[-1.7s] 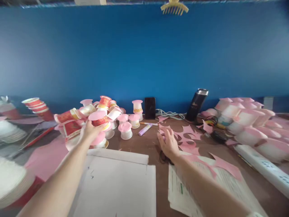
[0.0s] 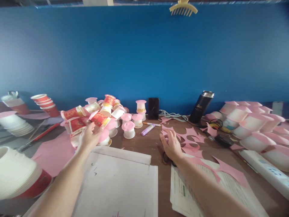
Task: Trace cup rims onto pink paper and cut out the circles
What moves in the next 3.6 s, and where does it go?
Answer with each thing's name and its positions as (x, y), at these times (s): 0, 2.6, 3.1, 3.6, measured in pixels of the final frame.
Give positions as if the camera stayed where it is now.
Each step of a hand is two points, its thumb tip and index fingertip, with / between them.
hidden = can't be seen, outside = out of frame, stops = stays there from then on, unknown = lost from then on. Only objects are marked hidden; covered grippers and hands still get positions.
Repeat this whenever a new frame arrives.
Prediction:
right hand: (162, 135)/(163, 129) (159, 139)/(159, 134) (158, 140)/(158, 137) (162, 137)/(161, 132)

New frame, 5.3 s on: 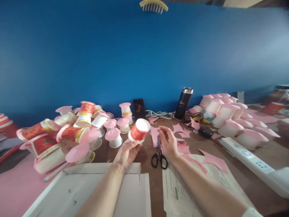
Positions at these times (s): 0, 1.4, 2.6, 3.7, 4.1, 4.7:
red and white paper cup: (139, 131) (186, 198) (155, 142) (144, 133) stops
white marker with orange end: (137, 129) (137, 129) (148, 117) (158, 130) (154, 135) (161, 133)
orange marker cap: (145, 127) (145, 127) (142, 110) (148, 128) (142, 139) (152, 144)
left hand: (137, 142)/(138, 137) (175, 194)/(167, 194) (143, 148)/(148, 153) (145, 140)/(143, 144) (145, 143)/(141, 135) (151, 147)/(148, 150)

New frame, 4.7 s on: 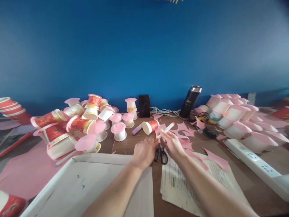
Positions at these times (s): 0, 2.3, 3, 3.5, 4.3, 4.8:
white marker with orange end: (166, 130) hidden (166, 145) (165, 145) (171, 142) (164, 135)
orange marker cap: (157, 139) (154, 148) stops
left hand: (156, 143)/(152, 145) (145, 135)/(145, 134) (149, 136)/(148, 138) (149, 136)/(149, 136) (145, 135)/(145, 134) (144, 135)/(147, 133)

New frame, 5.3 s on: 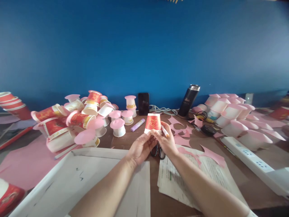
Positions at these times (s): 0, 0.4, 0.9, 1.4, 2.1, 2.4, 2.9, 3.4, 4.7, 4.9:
red and white paper cup: (153, 124) (147, 121) (152, 123) (151, 124) (145, 122) stops
white marker with orange end: (164, 131) (163, 130) (162, 130) (163, 132) (163, 142) (163, 139) (163, 139) (163, 140) (162, 139) (162, 138)
left hand: (149, 132)/(153, 130) (142, 130)/(143, 129) (146, 131)/(149, 131) (142, 130)/(143, 131) (145, 130)/(145, 131) (147, 131)/(148, 132) (148, 131)/(149, 133) (148, 131)/(149, 135) (149, 132)/(151, 135) (149, 132)/(152, 136)
right hand: (153, 130)/(159, 122) (153, 131)/(159, 121) (156, 128)/(159, 122) (156, 128)/(158, 122) (153, 136)/(150, 130) stops

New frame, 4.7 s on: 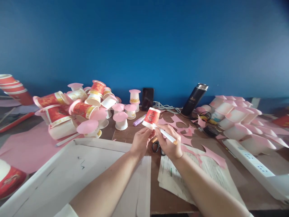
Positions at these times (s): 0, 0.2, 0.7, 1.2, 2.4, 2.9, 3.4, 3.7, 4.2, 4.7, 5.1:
white marker with orange end: (167, 136) (167, 134) (168, 135) (168, 135) (178, 132) (171, 133) stops
left hand: (153, 128)/(155, 131) (153, 128)/(156, 132) (155, 130)/(156, 132) (155, 130)/(156, 133) (150, 127)/(151, 126) (155, 128)/(153, 131) (155, 128)/(155, 131) (155, 128)/(155, 131) (155, 128)/(153, 131) stops
right hand: (158, 130)/(156, 126) (158, 130)/(156, 126) (158, 129)/(156, 127) (158, 130)/(156, 128) (164, 127)/(162, 124) (160, 129)/(158, 126) stops

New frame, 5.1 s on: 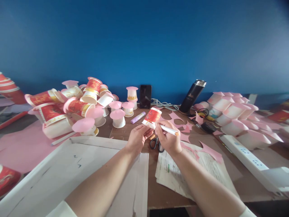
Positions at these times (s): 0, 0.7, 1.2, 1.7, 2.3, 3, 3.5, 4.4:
red and white paper cup: (152, 118) (151, 117) (151, 117) (151, 117) (150, 117) (147, 115) (147, 113) (149, 114)
white marker with orange end: (168, 130) (168, 129) (169, 129) (168, 129) (166, 130) (176, 130) (171, 128) (168, 131)
left hand: (150, 125)/(149, 127) (150, 125)/(148, 126) (148, 125)/(147, 126) (148, 125)/(147, 126) (146, 124)/(146, 125) (146, 123)/(145, 122) (146, 123)/(146, 122) (150, 124)/(150, 125)
right hand: (157, 126)/(156, 124) (158, 125)/(157, 125) (159, 125)/(157, 125) (158, 125)/(157, 125) (156, 126)/(156, 128) (162, 123)/(160, 123) (162, 123)/(160, 119) (157, 126)/(155, 123)

